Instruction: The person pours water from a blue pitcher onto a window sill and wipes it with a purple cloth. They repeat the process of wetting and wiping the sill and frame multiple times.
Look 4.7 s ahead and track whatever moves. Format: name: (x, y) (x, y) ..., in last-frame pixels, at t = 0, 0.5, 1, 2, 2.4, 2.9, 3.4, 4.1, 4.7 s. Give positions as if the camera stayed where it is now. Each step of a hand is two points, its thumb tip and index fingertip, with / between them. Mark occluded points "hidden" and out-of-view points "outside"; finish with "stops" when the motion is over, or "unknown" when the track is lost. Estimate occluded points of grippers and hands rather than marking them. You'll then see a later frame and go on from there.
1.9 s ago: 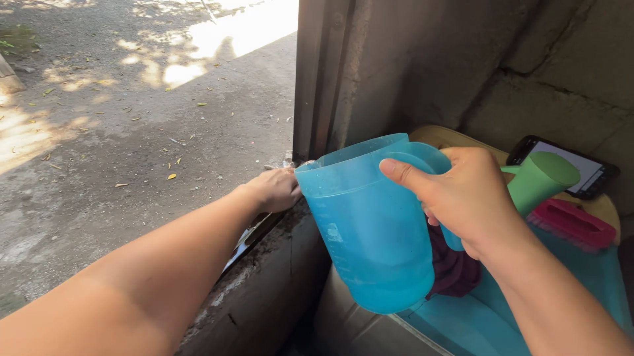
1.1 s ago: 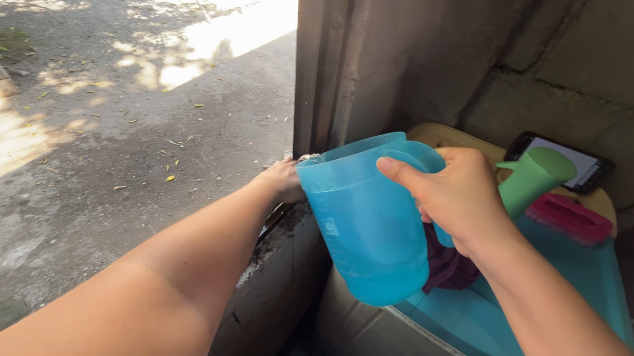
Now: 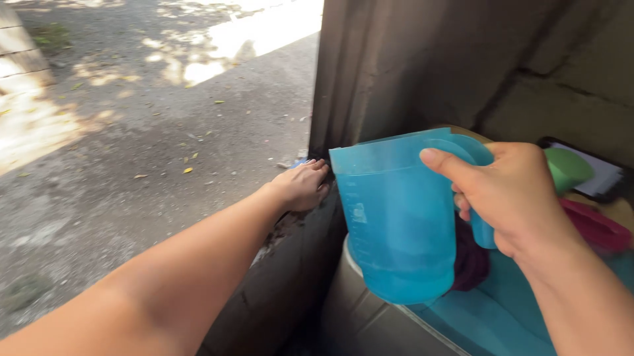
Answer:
translucent blue plastic pitcher: (398, 218) (413, 195) (406, 184) hidden hidden hidden hidden hidden (311, 275)
left hand: (328, 188)/(328, 166) (304, 176)/(312, 172) (301, 159)/(300, 146) (289, 204)/(294, 206) (278, 199)/(279, 194) (227, 164)/(232, 166) (221, 150)/(231, 151) (136, 228)/(133, 218) (267, 212)/(274, 214)
right hand: (424, 155)/(469, 187) (430, 158)/(473, 188) (426, 155)/(469, 182) (428, 168)/(471, 209) (414, 171)/(460, 211) (398, 169)/(441, 206) (388, 167)/(431, 204) (367, 160)/(412, 198) (389, 151)/(435, 188)

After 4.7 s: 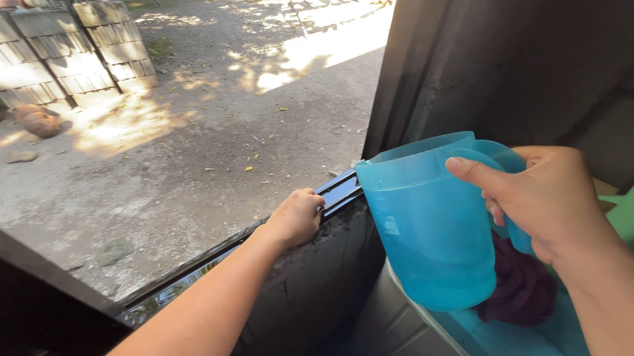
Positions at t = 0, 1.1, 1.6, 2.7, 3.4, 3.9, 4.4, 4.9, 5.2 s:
translucent blue plastic pitcher: (431, 223) (540, 138) (522, 145) (484, 142) stops
purple cloth: (518, 287) (518, 287) (518, 287) (526, 259) hidden (326, 267) (498, 212) (402, 240) (378, 243)
left hand: (315, 211)/(321, 214) (322, 172)/(314, 161) (310, 189)/(301, 176) (374, 226)/(375, 218) (377, 209)/(365, 190) (303, 161)/(313, 151) (484, 247)/(418, 190) (392, 241)/(392, 219) (380, 250)/(379, 238)
right hand: (451, 163)/(498, 204) (590, 102)/(592, 140) (546, 132)/(576, 150) (444, 256)/(484, 219) (502, 110)/(492, 121) (471, 204)/(449, 190) (503, 24)/(443, 39) (384, 170)/(377, 174) (343, 193)/(347, 196)

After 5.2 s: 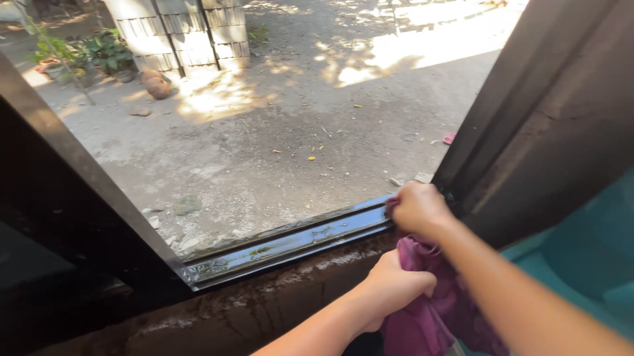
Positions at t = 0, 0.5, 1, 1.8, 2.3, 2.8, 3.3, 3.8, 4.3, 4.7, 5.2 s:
purple cloth: (428, 297) (418, 277) (413, 264) (448, 248) (456, 236) (420, 262) (427, 233) (438, 248) (403, 275) (389, 270) (373, 256)
left hand: (427, 289)/(428, 275) (423, 263)/(429, 252) (423, 244)/(429, 224) (473, 230)/(469, 212) (466, 210)/(477, 186) (439, 247)/(438, 233) (438, 220)/(462, 193) (448, 246)/(446, 236) (415, 269)/(414, 262) (408, 274)/(393, 261) (370, 279)/(355, 271)
right hand: (397, 209)/(400, 213) (419, 201)/(413, 199) (432, 170)/(424, 170) (439, 143)/(454, 124) (460, 106)/(490, 65) (431, 187)/(439, 190) (473, 132)/(491, 99) (488, 124)/(505, 85) (433, 194)/(426, 203) (412, 185)/(412, 182) (391, 172)/(396, 172)

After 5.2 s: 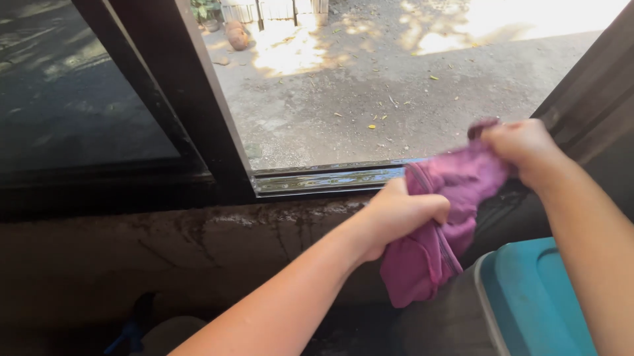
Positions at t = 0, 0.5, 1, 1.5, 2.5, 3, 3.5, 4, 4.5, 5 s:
purple cloth: (439, 218) (418, 211) (381, 222) (380, 229) (371, 246) (392, 234) (322, 285) (336, 263) (305, 224) (409, 226)
left hand: (444, 216)/(430, 205) (408, 212)/(395, 204) (380, 205)/(391, 194) (372, 226)/(352, 222) (363, 244)/(355, 234) (363, 263)/(353, 249) (292, 309)/(283, 293) (291, 278)/(325, 255) (279, 256)/(287, 245) (373, 266)/(378, 254)
right hand: (481, 141)/(487, 142) (463, 114)/(465, 111) (572, 177)/(570, 177) (543, 178)/(544, 179) (388, 156)/(418, 169) (445, 110)/(470, 116) (335, 185)/(330, 183) (353, 153)/(346, 157) (329, 116)/(324, 114) (484, 117)/(482, 122)

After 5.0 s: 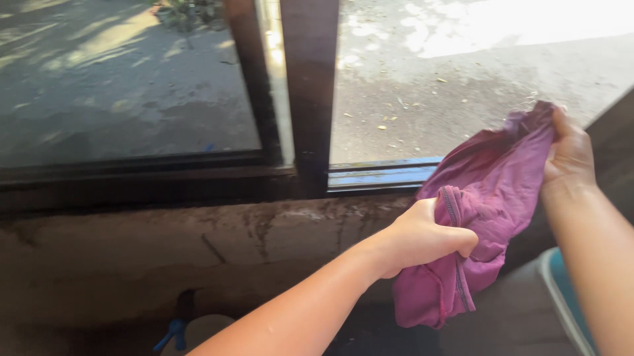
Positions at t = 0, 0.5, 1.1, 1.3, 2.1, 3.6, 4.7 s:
purple cloth: (475, 218) (542, 281) (435, 266) (434, 245) (364, 243) (501, 286) (417, 285)
left hand: (471, 252)/(468, 242) (565, 284)/(562, 273) (446, 255)/(453, 241) (463, 237)/(461, 224) (368, 238)/(366, 225) (516, 287)/(515, 277) (425, 286)/(424, 278)
right hand: (538, 113)/(535, 118) (544, 169)/(541, 168) (415, 157)/(414, 153) (468, 148)/(469, 144) (351, 174)/(328, 142) (493, 180)/(487, 178) (388, 187)/(373, 184)

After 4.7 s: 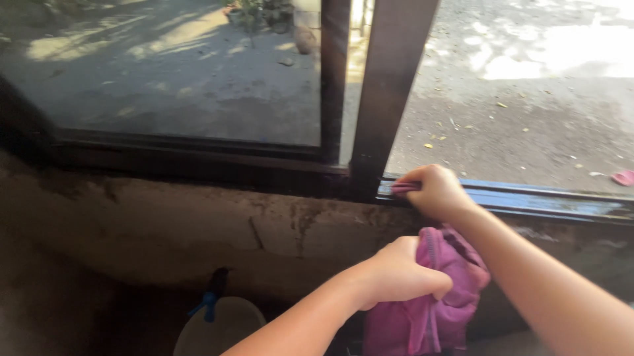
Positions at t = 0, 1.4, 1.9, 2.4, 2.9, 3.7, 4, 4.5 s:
purple cloth: (431, 292) (382, 260) (371, 243) (437, 240) (553, 258) (490, 236) (474, 244) (378, 246)
left hand: (439, 289)/(439, 282) (381, 260)/(382, 246) (365, 233)/(362, 223) (456, 233)/(450, 221) (603, 238)/(604, 232) (520, 220)/(518, 209) (499, 231)/(497, 220) (387, 236)/(373, 224)
right hand: (409, 193)/(394, 189) (388, 189)/(377, 183) (415, 154)/(404, 146) (495, 154)/(483, 147) (604, 172)/(600, 161) (519, 144)/(503, 129) (488, 170)/(472, 166) (371, 159)/(360, 156)

